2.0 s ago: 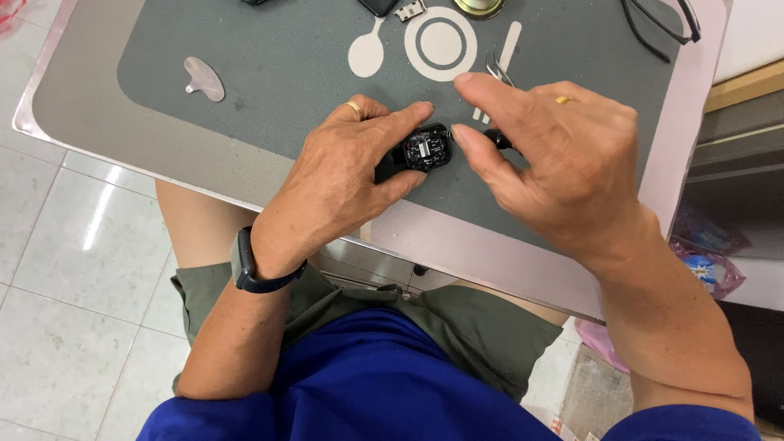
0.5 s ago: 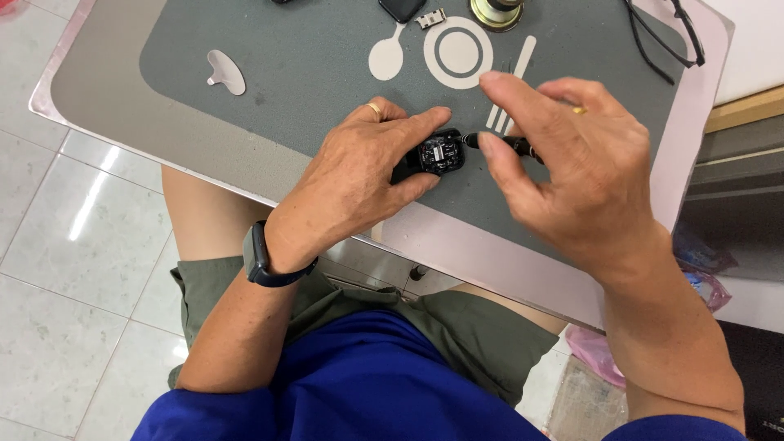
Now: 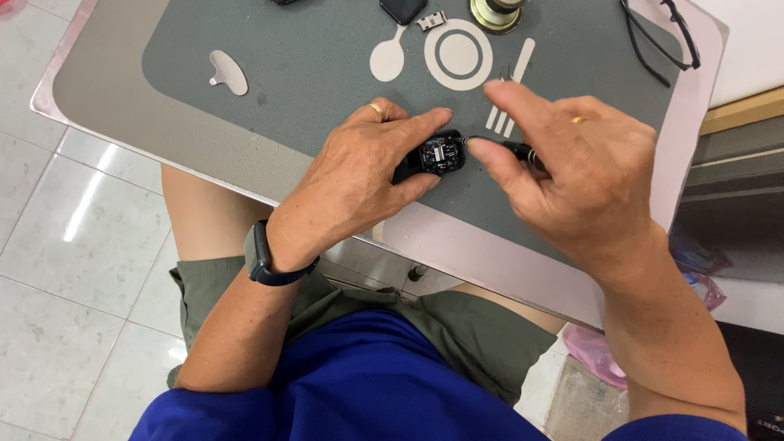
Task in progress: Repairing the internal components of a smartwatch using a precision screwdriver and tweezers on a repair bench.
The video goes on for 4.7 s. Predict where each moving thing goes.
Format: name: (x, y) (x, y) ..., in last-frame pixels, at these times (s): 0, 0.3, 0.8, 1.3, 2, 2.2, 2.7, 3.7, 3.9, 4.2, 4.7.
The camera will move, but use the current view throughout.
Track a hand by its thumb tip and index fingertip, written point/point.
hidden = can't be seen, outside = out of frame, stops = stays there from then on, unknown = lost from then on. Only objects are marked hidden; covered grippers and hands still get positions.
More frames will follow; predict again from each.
right hand: (472, 134)/(496, 91) (456, 152)/(524, 51) (492, 121)/(503, 75) (478, 127)/(505, 82) (504, 124)/(489, 91) (496, 115)/(503, 82) (499, 133)/(493, 82) (479, 137)/(486, 87) (501, 134)/(485, 86) (487, 122)/(504, 89) (507, 122)/(500, 78)

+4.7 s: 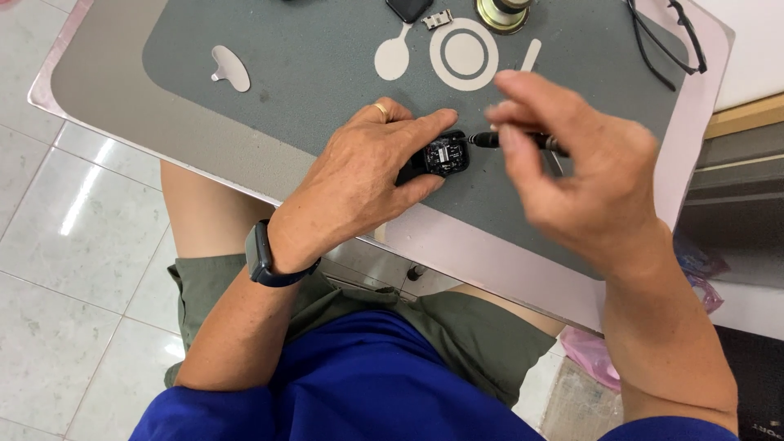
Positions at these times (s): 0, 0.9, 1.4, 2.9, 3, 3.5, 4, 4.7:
black precision screwdriver: (529, 141) (514, 147) (525, 147) (511, 147) (525, 144) (533, 139) (520, 147) (530, 144)
right hand: (513, 123)/(507, 79) (511, 141)/(488, 100) (491, 126)/(504, 93) (505, 146)/(487, 105) (499, 128)/(501, 97) (505, 117)/(515, 83) (512, 125)/(501, 97) (513, 121)/(511, 87)

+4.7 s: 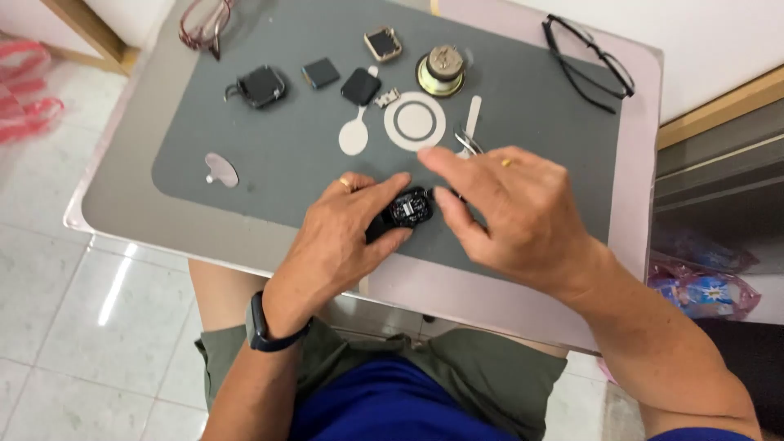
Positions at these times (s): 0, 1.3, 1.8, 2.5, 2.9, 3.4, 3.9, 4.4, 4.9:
right hand: (445, 179)/(429, 157) (428, 186)/(427, 152) (457, 185)/(423, 155) (453, 188)/(425, 154) (427, 187)/(429, 152) (460, 189)/(427, 148) (447, 173)/(445, 130) (445, 193)/(440, 134) (462, 188)/(446, 132)

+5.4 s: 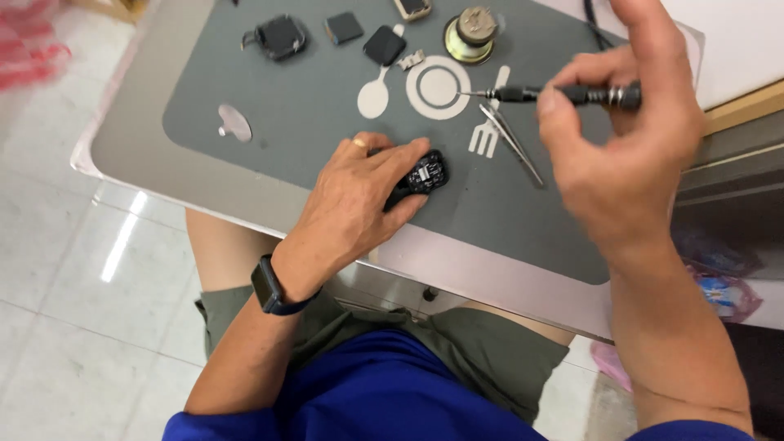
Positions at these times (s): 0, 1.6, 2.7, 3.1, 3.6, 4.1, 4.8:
black precision screwdriver: (551, 94) (579, 39) hidden hidden hidden (545, 127) (517, 152)
open black smartwatch body with exposed circuitry: (423, 173) (454, 175) (454, 175) (454, 175) (454, 175) (454, 175) (419, 177)
left hand: (418, 198)/(423, 147) (490, 21)/(485, 37) unknown
right hand: (554, 86)/outside (598, 27)/outside unknown

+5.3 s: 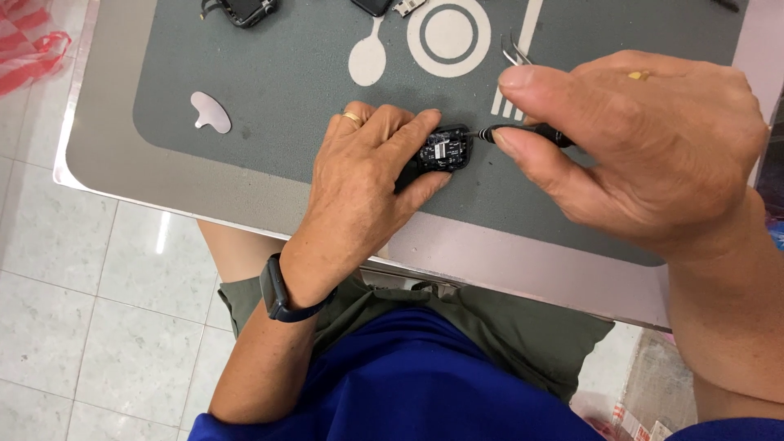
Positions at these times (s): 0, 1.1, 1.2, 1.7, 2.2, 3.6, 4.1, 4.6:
black precision screwdriver: (534, 134) (507, 139) (505, 140) (506, 141) (513, 157) (485, 160) (464, 160) (474, 161)
open black smartwatch body with exposed circuitry: (441, 149) (444, 154) (443, 154) (444, 157) (445, 161) (448, 166) stops
left hand: (444, 173)/(436, 114) (452, 181)/(440, 122) (453, 182)/(440, 123) (455, 183)/(439, 129) (455, 185)/(439, 135) (455, 191)/(443, 139) stops
right hand: (510, 109)/(518, 82) (481, 127)/(488, 109) (476, 129)/(485, 108) (468, 128)/(484, 104) (465, 118)/(485, 128) (452, 154)/(465, 124) (483, 136)/(473, 130) (504, 135)/(471, 129)

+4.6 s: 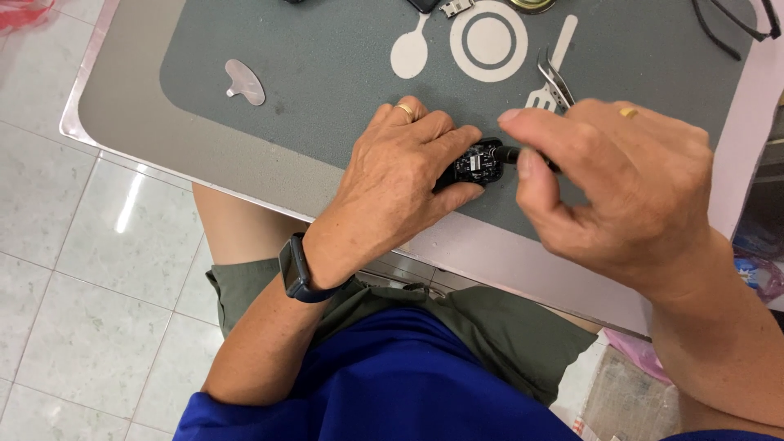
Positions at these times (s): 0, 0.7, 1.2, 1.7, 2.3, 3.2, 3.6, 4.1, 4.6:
black precision screwdriver: (514, 156) (510, 155) (552, 148) (547, 147) (533, 153) (536, 149) (533, 153) stops
right hand: (547, 134)/(518, 124) (545, 134)/(515, 131) (532, 135)/(523, 115) (549, 135)/(518, 99) (540, 138)/(515, 117) (542, 132)/(523, 121) (555, 139)/(521, 121) (525, 135)/(523, 121) (549, 142)/(531, 124)

